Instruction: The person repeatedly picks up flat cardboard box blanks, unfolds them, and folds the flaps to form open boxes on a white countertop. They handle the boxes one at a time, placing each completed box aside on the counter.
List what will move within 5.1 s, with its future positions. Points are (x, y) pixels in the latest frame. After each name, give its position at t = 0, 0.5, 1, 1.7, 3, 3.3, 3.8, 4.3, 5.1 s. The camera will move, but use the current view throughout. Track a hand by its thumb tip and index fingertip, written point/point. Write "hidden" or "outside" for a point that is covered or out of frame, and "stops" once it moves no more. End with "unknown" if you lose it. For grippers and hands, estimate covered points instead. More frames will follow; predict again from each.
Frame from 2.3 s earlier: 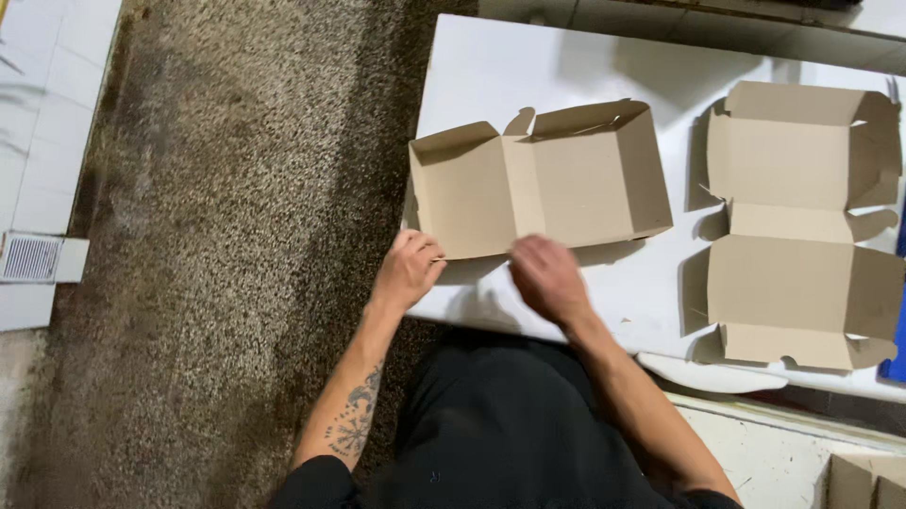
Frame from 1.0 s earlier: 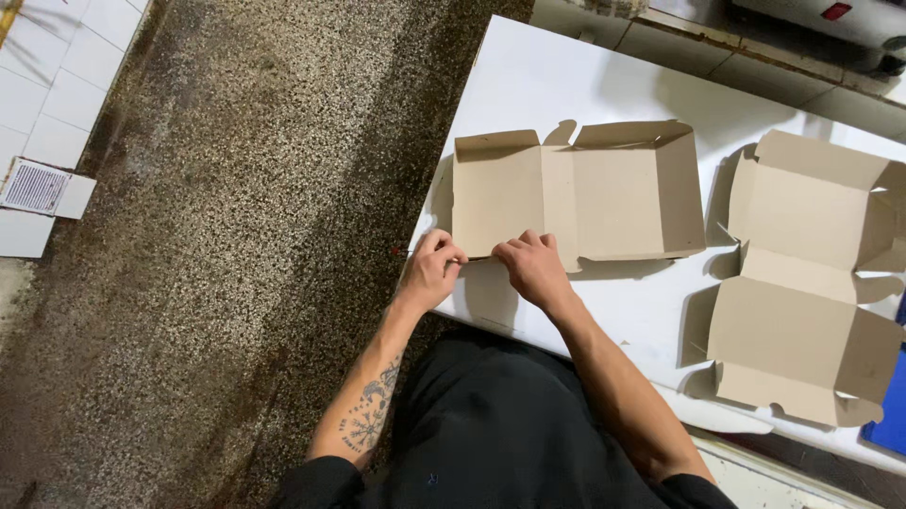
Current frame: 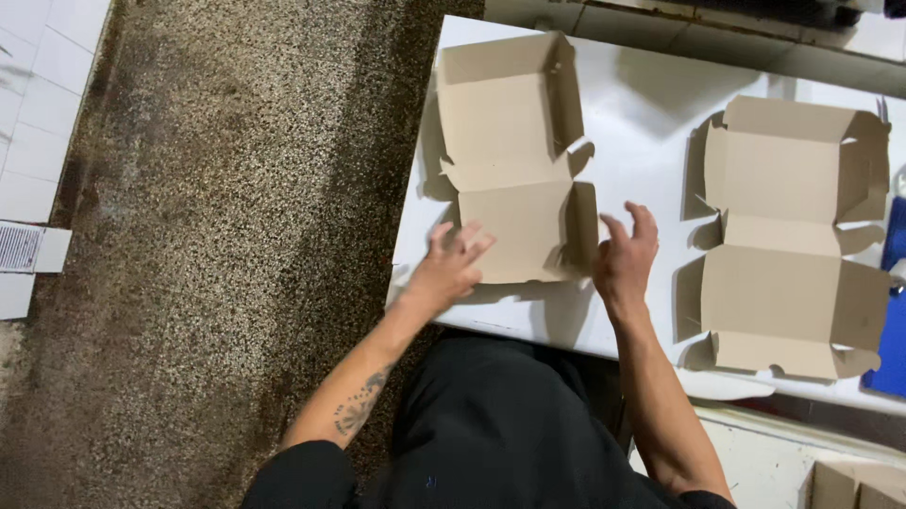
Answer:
brown cardboard clamshell box: (512, 170) (537, 172) (517, 204) (516, 205) (518, 213) (516, 215) (515, 217) (507, 226) (771, 266)
left hand: (467, 292)/(473, 280) (571, 286)/(568, 281) (551, 279)/(566, 272) (568, 279)/(571, 274) (435, 248)/(405, 203) (427, 263)/(394, 220) (434, 246)/(396, 198) (362, 220)/(372, 180) (641, 138)/(666, 121)
right hand: (613, 245)/(603, 219) (576, 303)/(590, 260) (608, 287)/(606, 286) (602, 284)/(597, 282) (620, 271)/(648, 249) (612, 280)/(634, 263) (605, 292)/(631, 264) (616, 280)/(618, 286) (754, 405)/(772, 401)

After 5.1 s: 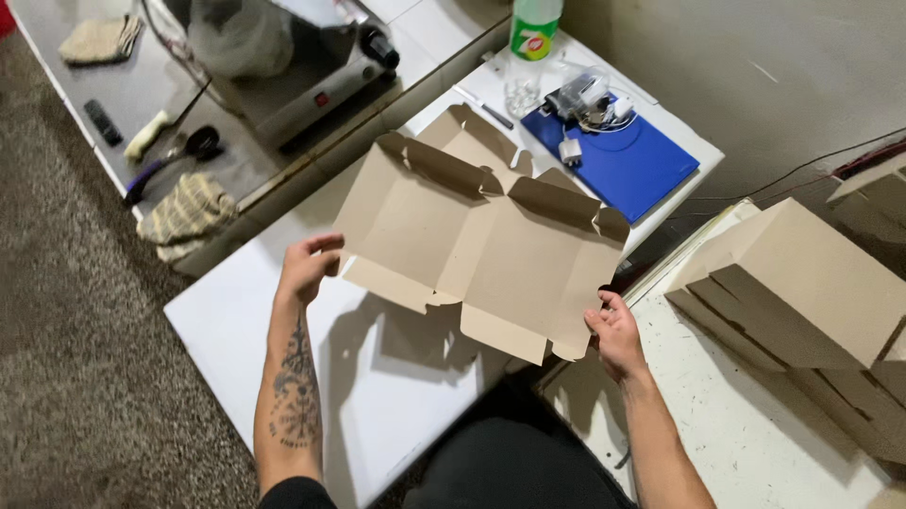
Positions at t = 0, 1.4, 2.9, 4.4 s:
brown cardboard clamshell box: (478, 247) (491, 206) stops
brown cardboard clamshell box: (807, 280) (807, 280) (807, 280) (738, 260)
left hand: (339, 259)/(342, 236) (380, 177)/(390, 161) (477, 320)/(477, 313) (765, 252)/(747, 260)
right hand: (590, 310)/(597, 295) (559, 286)/(570, 272) (585, 377)/(583, 370) (658, 446)/(653, 440)

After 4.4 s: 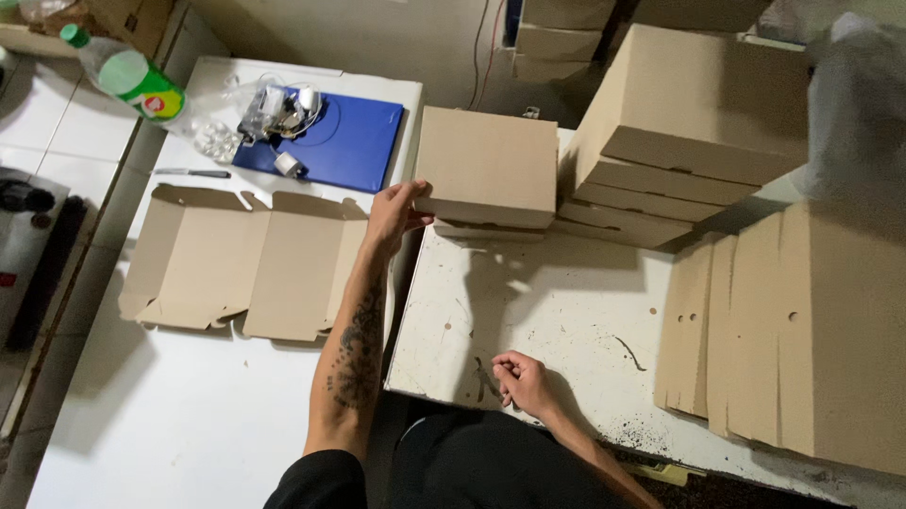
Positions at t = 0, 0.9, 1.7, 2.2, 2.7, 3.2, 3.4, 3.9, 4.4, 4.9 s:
brown cardboard clamshell box: (486, 167) (296, 406) (269, 418) (271, 428) (253, 420) (242, 432) (228, 439) (209, 441) (226, 431) (239, 418)
left hand: (423, 182)/(429, 191) outside/(224, 506) outside outside outside outside outside outside outside outside
right hand: (495, 368)/(492, 365) (285, 433)/(294, 408) (243, 437)/(250, 413) (240, 462)/(221, 430) (201, 421)/(211, 414) (199, 502)/outside outside outside/(116, 487) (138, 497)/(110, 466) (127, 418)/(124, 407)

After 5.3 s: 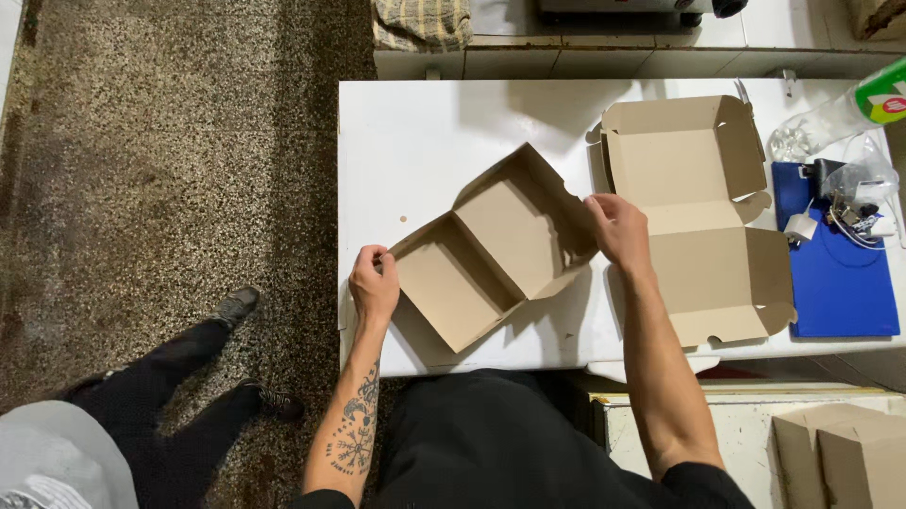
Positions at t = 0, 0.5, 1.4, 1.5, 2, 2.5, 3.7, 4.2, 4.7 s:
brown cardboard clamshell box: (493, 247) (500, 238) (510, 213) (511, 211) (507, 208) (516, 208) (502, 206) (465, 210) (449, 209)
left hand: (386, 258)/(385, 255) (398, 257)/(392, 256) (464, 287)/(470, 280) (465, 285)/(469, 278) (456, 282)/(478, 273) (452, 275)/(457, 277) (425, 303)/(430, 283) (412, 275)/(423, 276) (480, 274)/(480, 279)
right hand: (584, 199)/(589, 198) (555, 286)/(558, 277) (511, 289)/(499, 282) (511, 288)/(494, 275) (511, 292)/(497, 274) (498, 281)/(495, 261) (470, 289)/(474, 283) (544, 239)/(533, 225) (521, 294)/(512, 287)

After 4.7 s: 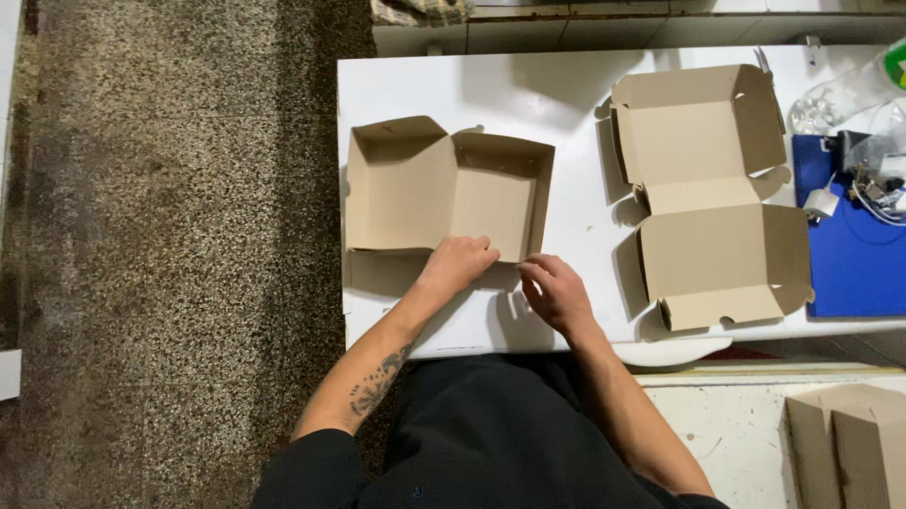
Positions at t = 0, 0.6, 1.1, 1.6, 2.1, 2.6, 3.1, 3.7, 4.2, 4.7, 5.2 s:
brown cardboard clamshell box: (450, 191) (455, 193) (455, 191) (458, 190) (461, 182) (458, 185) (475, 184) (481, 183) (480, 189) stops
left hand: (483, 256)/(483, 262) (485, 260)/(488, 259) (485, 261)/(490, 258) (452, 252)/(448, 256) (467, 246)/(463, 248) (466, 245)/(465, 245) (396, 272)/(398, 244) (391, 266)/(394, 264) (398, 267)/(405, 262) (392, 270)/(393, 273) (369, 261)/(378, 262)
right hand: (525, 277)/(516, 269) (528, 261)/(525, 265) (523, 279)/(524, 250) (507, 264)/(508, 260) (506, 261)/(503, 258) (507, 262)/(503, 256) (552, 242)/(544, 235) (429, 262)/(422, 250) (425, 262)/(420, 258) (432, 263)/(428, 262) (508, 282)/(500, 290)

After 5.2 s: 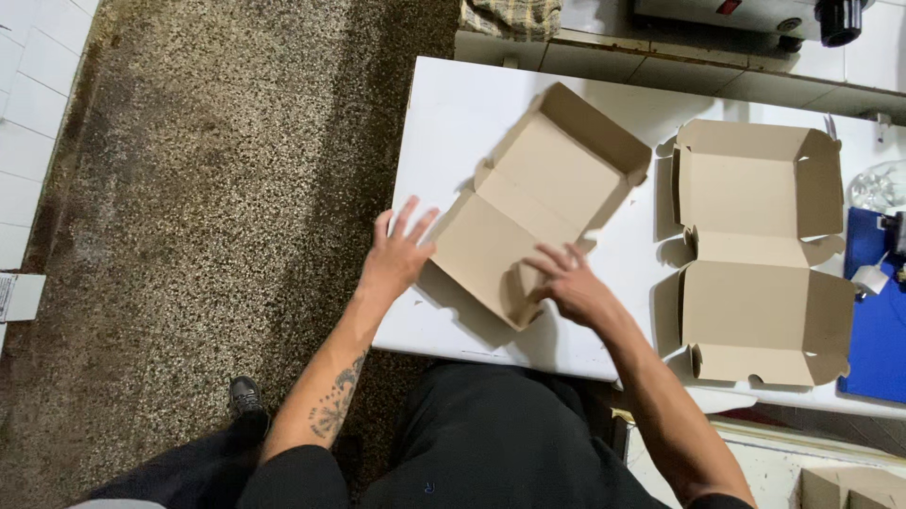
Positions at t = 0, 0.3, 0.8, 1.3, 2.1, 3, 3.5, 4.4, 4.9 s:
brown cardboard clamshell box: (538, 205) (539, 202) (556, 196) (535, 206) (523, 220) (512, 225) (514, 225) (673, 243) (764, 260)
left hand: (419, 251)/(427, 253) (490, 299)/(481, 303) (538, 280)/(536, 276) (549, 294)/(560, 282) (549, 340)/(532, 321) (429, 254)/(421, 230) (424, 240)/(389, 194) (572, 129)/(565, 124) (728, 124)/(729, 113)
right hand: (547, 298)/(537, 304) (598, 285)/(582, 270) (564, 322)/(570, 307) (583, 316)/(582, 308) (600, 333)/(596, 321) (582, 329)/(599, 300) (597, 280)/(637, 266) (708, 380)/(732, 384) (750, 376)/(758, 385)

